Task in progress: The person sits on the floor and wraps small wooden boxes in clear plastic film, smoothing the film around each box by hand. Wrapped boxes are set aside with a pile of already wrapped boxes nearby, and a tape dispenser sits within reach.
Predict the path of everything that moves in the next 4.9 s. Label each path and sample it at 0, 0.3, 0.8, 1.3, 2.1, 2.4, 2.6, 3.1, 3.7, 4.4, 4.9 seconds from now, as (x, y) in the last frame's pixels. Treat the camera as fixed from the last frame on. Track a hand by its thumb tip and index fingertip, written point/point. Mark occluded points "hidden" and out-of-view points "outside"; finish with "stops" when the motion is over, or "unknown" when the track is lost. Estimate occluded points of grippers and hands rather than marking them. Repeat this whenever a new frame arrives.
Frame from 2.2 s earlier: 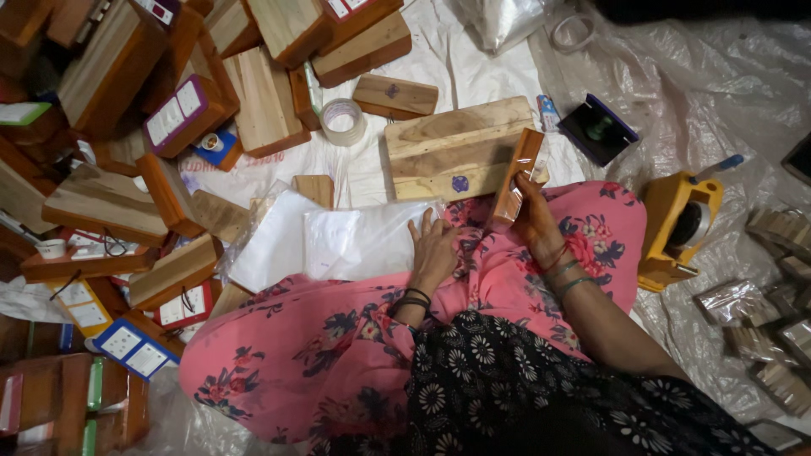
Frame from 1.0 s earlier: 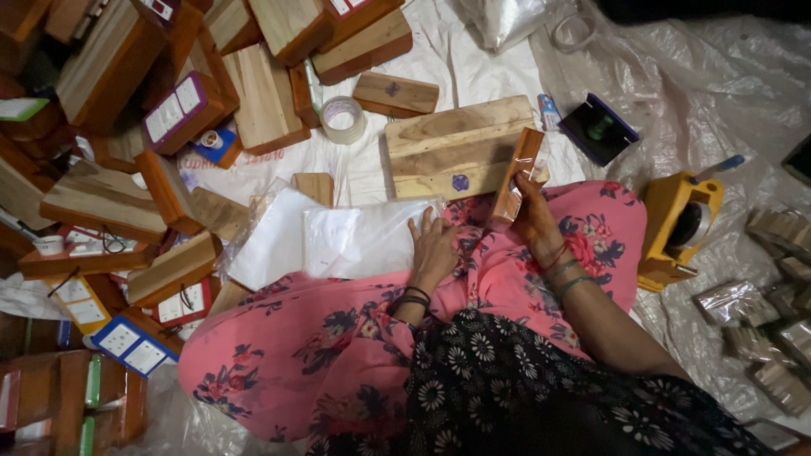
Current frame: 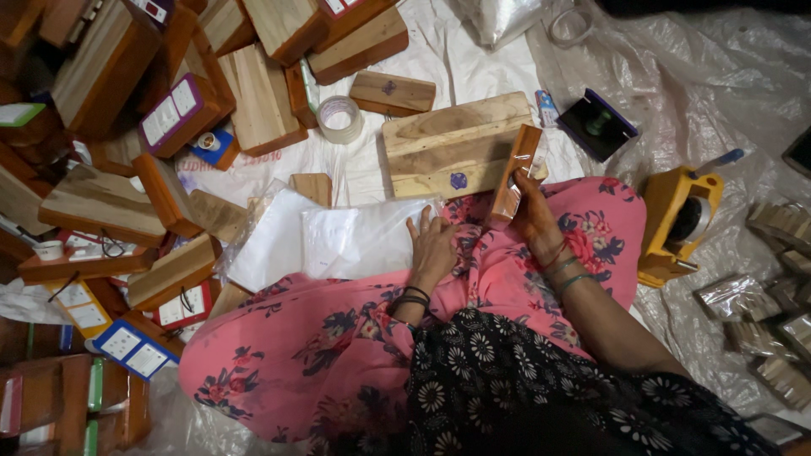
plastic-wrapped wooden box: (514, 174) (550, 184) (751, 316) outside hidden hidden hidden hidden hidden hidden hidden
wooden switch box with orange end: (310, 191) (310, 191) (310, 191) (310, 191) (310, 191) (310, 191) hidden hidden hidden hidden (342, 194)
left hand: (450, 243)/(459, 225) (466, 242)/(470, 232) (425, 245)/(429, 236) (428, 238)/(437, 232) (539, 288)/(543, 259) outside outside (416, 258)/(416, 255) (378, 262)/(371, 265) unknown
right hand: (517, 173)/(512, 169) (559, 185)/(544, 177) (766, 335)/(754, 310) outside (696, 287)/(733, 276) (583, 250)/(595, 216) (518, 232)/(513, 209) (495, 163)/(491, 161) (503, 174)/(504, 175) (492, 181)/(489, 169) (514, 189)/(514, 178)

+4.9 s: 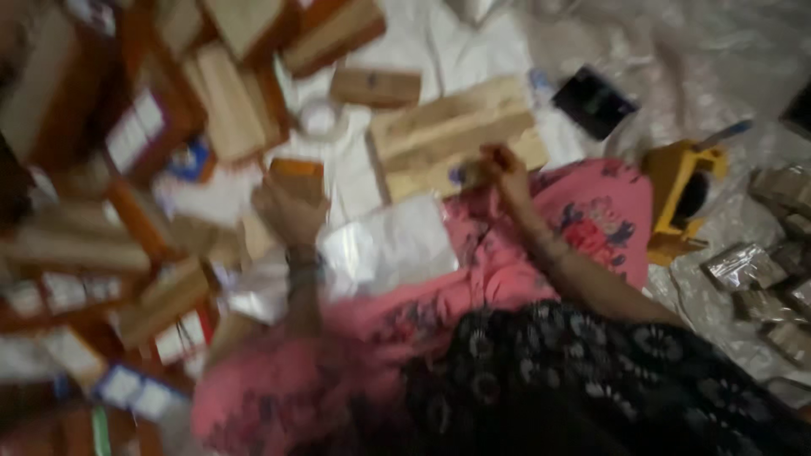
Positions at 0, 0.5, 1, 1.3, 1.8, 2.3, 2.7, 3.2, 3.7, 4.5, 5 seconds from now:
wooden switch box with orange end: (297, 181) (494, 162) (490, 163) (486, 160) (484, 151) (484, 153) (483, 156) stops
clear plastic bag: hidden hidden hidden hidden hidden hidden hidden hidden hidden (406, 229) (514, 251)
left hand: (325, 173)/(245, 146) (493, 182)/(433, 143) (447, 175)/(445, 166) (446, 162)/(452, 164) (479, 211)/(493, 195) outside outside (437, 245)/(427, 224) (430, 241)/(423, 222) (444, 244)/(437, 224) (497, 262)/(494, 240)
right hand: (479, 157)/(478, 145) (469, 178)/(486, 143) (476, 182)/(477, 161) (477, 179)/(472, 162) (480, 165)/(480, 139) (515, 189)/(517, 171) (482, 221)/(478, 208) (447, 229)/(440, 230) (430, 261)/(417, 249) (444, 252)/(441, 246) (541, 241)/(534, 237)

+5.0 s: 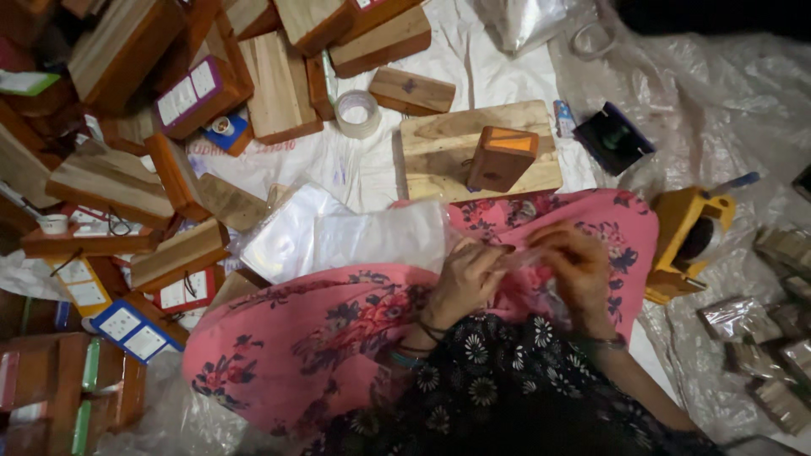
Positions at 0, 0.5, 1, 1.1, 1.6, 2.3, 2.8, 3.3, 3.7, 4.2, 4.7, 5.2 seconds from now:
wooden switch box with orange end: (502, 158) (502, 158) (502, 158) (502, 158) (502, 158) (502, 158) (502, 158) (502, 158) (503, 191) (505, 209) (578, 337) (576, 246)
clear plastic bag: (517, 260) (537, 249) (552, 273) (550, 292) (551, 291) (585, 325) (522, 207) (511, 161) (504, 197) (501, 222) (566, 296) (587, 197)
left hand: (500, 268)/(500, 246) (466, 249)/(468, 236) (523, 276)/(518, 267) (552, 294)/(545, 286) (552, 284)/(536, 283) (560, 344)/(560, 340) (488, 168)/(495, 178) (479, 129)/(485, 137) (475, 153)/(483, 160) (475, 161)/(480, 163) (518, 264)/(513, 263) (600, 299)/(598, 224)
right hand: (544, 253)/(538, 249) (632, 234)/(636, 232) (581, 285)/(589, 237) (548, 309)/(543, 261) (563, 301)/(558, 272) (640, 270)/(624, 265) (596, 181)/(593, 182) (553, 135)/(554, 142) (522, 157)/(528, 167) (532, 173)/(530, 174) (670, 328)/(660, 317) (602, 185)/(602, 191)

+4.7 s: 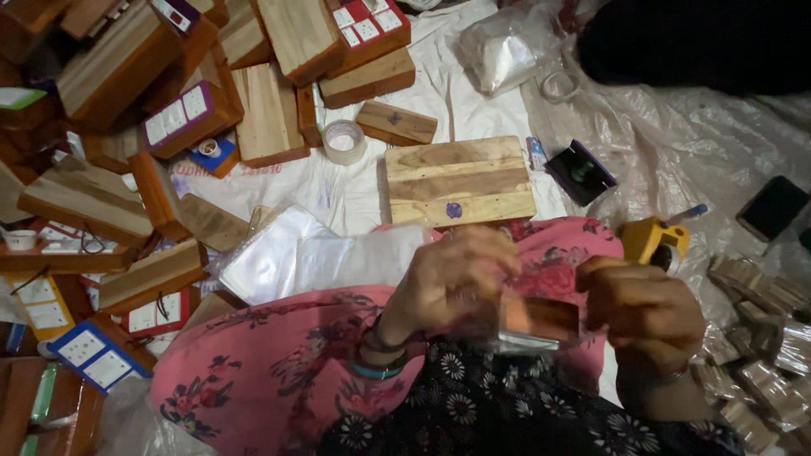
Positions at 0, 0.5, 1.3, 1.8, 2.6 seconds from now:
wooden switch box with orange end: (537, 320) (541, 254) (505, 239) (512, 244) (536, 240)
clear plastic bag: (537, 310) (556, 223) (532, 235) (540, 245) (565, 242)
left hand: (493, 280)/(488, 279) (572, 321)/(567, 248) (507, 261)/(502, 222) (520, 268)/(512, 233) (530, 261)/(523, 234)
right hand: (630, 338)/(622, 330) (569, 212)/(569, 217) (554, 253)/(556, 193) (581, 226)/(582, 219) (623, 213)/(621, 214)

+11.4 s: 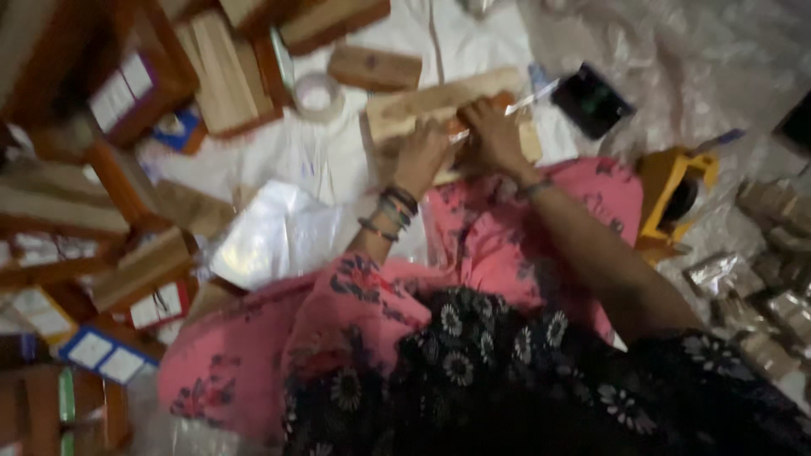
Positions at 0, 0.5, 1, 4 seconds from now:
wooden switch box with orange end: (479, 122) (457, 134) (437, 146) hidden
clear plastic bag: (488, 119) (465, 133) (443, 146) hidden
right hand: (453, 122)/(444, 90) (458, 181)/(459, 169) (684, 167)/(693, 148) unknown

